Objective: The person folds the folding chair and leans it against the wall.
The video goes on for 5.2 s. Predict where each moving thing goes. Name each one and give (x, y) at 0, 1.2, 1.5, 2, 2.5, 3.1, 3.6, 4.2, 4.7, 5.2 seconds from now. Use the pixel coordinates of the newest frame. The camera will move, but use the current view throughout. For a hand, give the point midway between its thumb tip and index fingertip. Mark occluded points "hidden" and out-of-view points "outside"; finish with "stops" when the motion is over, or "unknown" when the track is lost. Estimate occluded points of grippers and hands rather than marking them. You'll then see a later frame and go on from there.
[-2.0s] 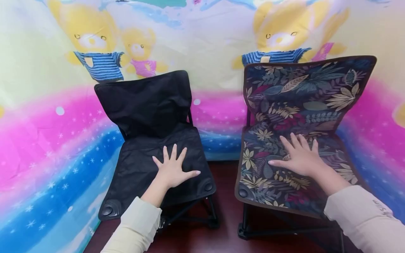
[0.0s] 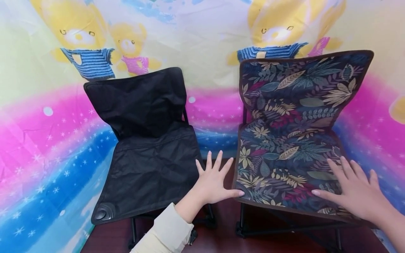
right hand: (326, 174) (347, 198) (349, 203) (356, 211) (362, 212) (370, 214) (379, 218) (375, 208) (371, 204) (367, 198)

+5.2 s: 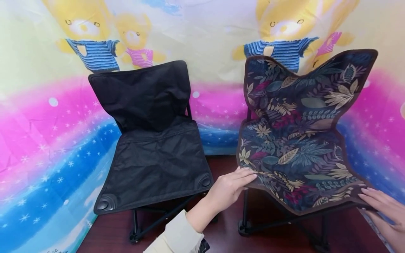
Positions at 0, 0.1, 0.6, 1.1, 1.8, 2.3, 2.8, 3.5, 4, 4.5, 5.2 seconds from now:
leaf-patterned folding chair: (291, 137) (291, 137) (289, 137) (288, 138) (286, 138) (285, 139) (283, 139) (282, 139) (280, 139) (278, 140) (276, 140)
left hand: (256, 180) (256, 180) (258, 178) (260, 178) (261, 176) (262, 175) (263, 174) (267, 174) (267, 173) (268, 174) (274, 172)
right hand: (364, 203) (364, 202) (356, 195) (352, 191) (347, 187) (343, 186) (338, 185) (330, 183) (326, 181) (318, 179) (308, 172)

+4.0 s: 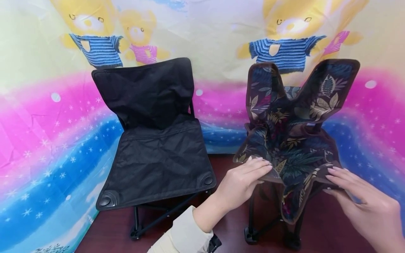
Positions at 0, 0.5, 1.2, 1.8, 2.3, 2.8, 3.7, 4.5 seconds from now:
left hand: (271, 173) (272, 174) (278, 173) (281, 171) (286, 171) (284, 172) (266, 180) (260, 203)
right hand: (332, 183) (324, 181) (313, 174) (304, 170) (305, 169) (306, 170) (327, 181) (310, 201)

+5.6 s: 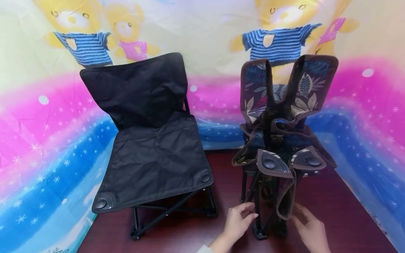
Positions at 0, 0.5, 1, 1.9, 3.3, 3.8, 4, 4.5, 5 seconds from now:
leaf-patterned folding chair: (277, 138) (277, 138) (278, 137) (276, 135) (266, 126) (265, 123) (264, 122) (259, 119) (257, 118)
left hand: (258, 210) (259, 209) (262, 207) (259, 204) (251, 186) (249, 182) (248, 180) (244, 176) (245, 171)
right hand: (294, 209) (293, 210) (290, 206) (289, 207) (278, 188) (276, 184) (274, 181) (270, 176) (269, 172)

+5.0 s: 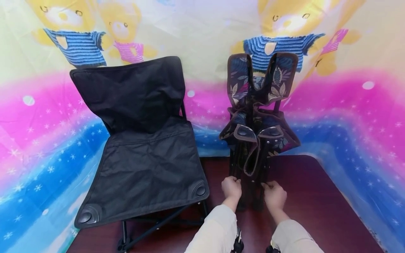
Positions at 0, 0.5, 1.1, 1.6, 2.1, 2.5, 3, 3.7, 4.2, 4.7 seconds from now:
left hand: (242, 181) (239, 177) (241, 175) (238, 178) (237, 180) (233, 181) (236, 187) (213, 190) (192, 193) (171, 200)
right hand: (267, 183) (265, 178) (265, 177) (263, 181) (264, 179) (267, 178) (268, 179) (260, 181) (252, 183) (233, 188)

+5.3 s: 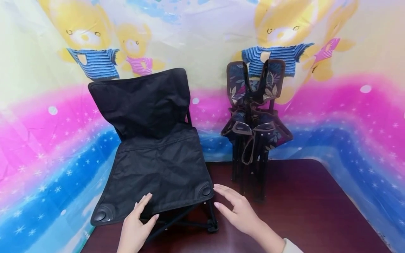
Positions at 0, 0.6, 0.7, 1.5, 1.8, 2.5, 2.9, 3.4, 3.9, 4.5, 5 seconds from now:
left hand: (157, 204) (139, 212) (135, 213) (115, 217) (109, 218) (104, 215) (106, 218) (104, 214) (103, 210) (109, 206) (114, 201)
right hand: (216, 197) (207, 206) (206, 207) (208, 199) (207, 197) (210, 192) (211, 194) (208, 193) unknown

